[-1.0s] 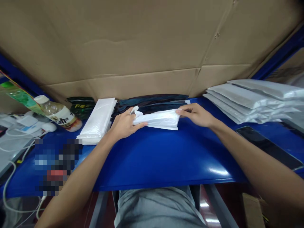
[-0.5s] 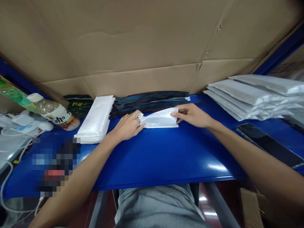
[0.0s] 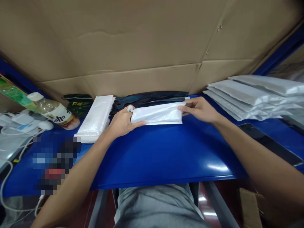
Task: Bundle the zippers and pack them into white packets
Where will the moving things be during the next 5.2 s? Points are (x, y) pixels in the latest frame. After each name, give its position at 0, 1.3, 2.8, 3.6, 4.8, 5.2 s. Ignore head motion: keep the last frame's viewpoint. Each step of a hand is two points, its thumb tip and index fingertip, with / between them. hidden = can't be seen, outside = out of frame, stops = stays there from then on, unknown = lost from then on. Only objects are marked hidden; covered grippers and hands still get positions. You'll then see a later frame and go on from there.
white padded packet: (157, 115) hidden (98, 117) (100, 122) (96, 115) (96, 115)
bunch of dark and pale blue zippers: hidden (142, 109) (146, 111) (147, 111) (152, 108) (150, 89)
left hand: (145, 122)/(135, 121) (135, 117)/(127, 109) (110, 115)/(93, 101) (113, 104)/(110, 100) (123, 116)/(128, 116) (117, 95)/(118, 95)

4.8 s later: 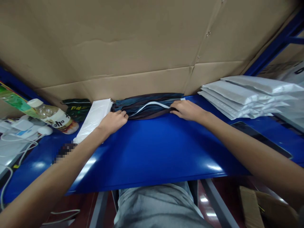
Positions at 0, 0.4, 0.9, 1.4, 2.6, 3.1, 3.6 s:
white padded packet: (233, 92) (233, 92) (233, 92) (236, 93) (154, 115) (153, 114) (154, 118)
bunch of dark and pale blue zippers: (149, 110) (145, 92) (147, 101) stops
left hand: (121, 119)/(126, 119) (115, 99)/(116, 98) (126, 107)/(127, 105) (111, 119)/(99, 106) (135, 117)/(134, 110) (129, 112)/(131, 111) (147, 128)/(143, 115)
right hand: (171, 111)/(171, 112) (170, 92)/(167, 91) (174, 102)/(167, 102) (218, 97)/(217, 93) (169, 114)/(167, 107) (171, 120)/(169, 115) (171, 121)/(165, 116)

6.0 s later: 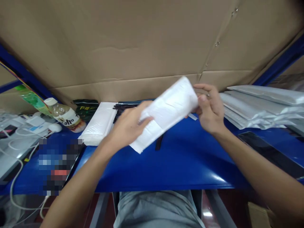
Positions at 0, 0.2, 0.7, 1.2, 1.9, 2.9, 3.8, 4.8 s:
white padded packet: (165, 114) (112, 110) (104, 121) (100, 120) stops
white padded packet: hidden hidden hidden hidden (240, 105) (240, 105) (243, 106) (164, 120)
bunch of white, grey and dark zippers: (153, 117) (153, 118) (153, 118) (153, 117) (155, 114) (157, 121) (154, 104) (154, 104)
left hand: (150, 116)/(153, 103) (110, 110)/(104, 95) (115, 123)/(105, 109) (141, 119)/(137, 111) (132, 122)/(134, 118) (134, 124)/(131, 122) (133, 115)/(131, 113) (146, 121)/(144, 107)
right hand: (198, 96)/(195, 89) (189, 102)/(186, 95) (172, 122)/(166, 113) (152, 129)/(155, 125) unknown

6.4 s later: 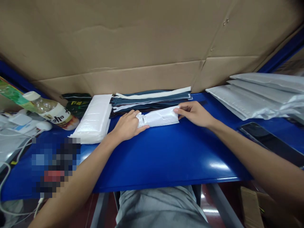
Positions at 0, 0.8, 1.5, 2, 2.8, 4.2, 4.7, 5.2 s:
white padded packet: (159, 118) (216, 75) (108, 104) (96, 116) (92, 115) stops
white padded packet: (270, 81) (270, 81) (270, 81) (270, 81) (270, 81) (270, 81) (268, 70) (267, 64)
bunch of black and white zippers: hidden (144, 114) (143, 120) (143, 120) (143, 120) (156, 96) (162, 93) (162, 93)
left hand: (149, 126)/(141, 122) (140, 122)/(131, 119) (100, 103)/(100, 93) (105, 116)/(94, 101) (134, 114)/(132, 103) (126, 103)/(132, 89) (137, 109)/(138, 99) (143, 103)/(149, 96)
right hand: (175, 111)/(175, 115) (254, 66)/(247, 64) (187, 94)/(181, 93) (179, 105)/(173, 100) (154, 120)/(154, 117) (181, 98)/(180, 90) unknown

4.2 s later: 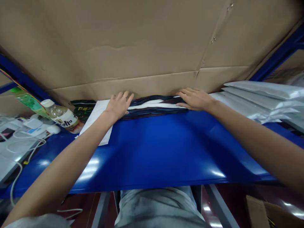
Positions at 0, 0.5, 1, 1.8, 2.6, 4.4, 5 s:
white padded packet: (264, 89) (256, 80) (253, 75) (160, 119) (156, 117) (174, 122) (98, 112)
left hand: (129, 108)/(134, 96) (138, 114)/(139, 104) (144, 108)/(150, 102) unknown

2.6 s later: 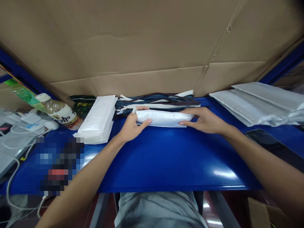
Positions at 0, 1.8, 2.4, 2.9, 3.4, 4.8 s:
white padded packet: (162, 118) (180, 123) (96, 109) (101, 117) (96, 115) (96, 115)
bunch of bright blue, grey and black zippers: hidden (146, 123) (146, 123) (146, 123) (146, 123) (156, 102)
left hand: (151, 121)/(150, 118) (151, 114)/(150, 108) (92, 104)/(88, 108) (112, 116)/(100, 103) (132, 117)/(131, 102) (126, 98)/(129, 99)
right hand: (181, 124)/(176, 115) (201, 94)/(199, 95) (188, 102)/(182, 103) (181, 110)/(177, 113) (158, 126)/(156, 116) (187, 102)/(181, 92)

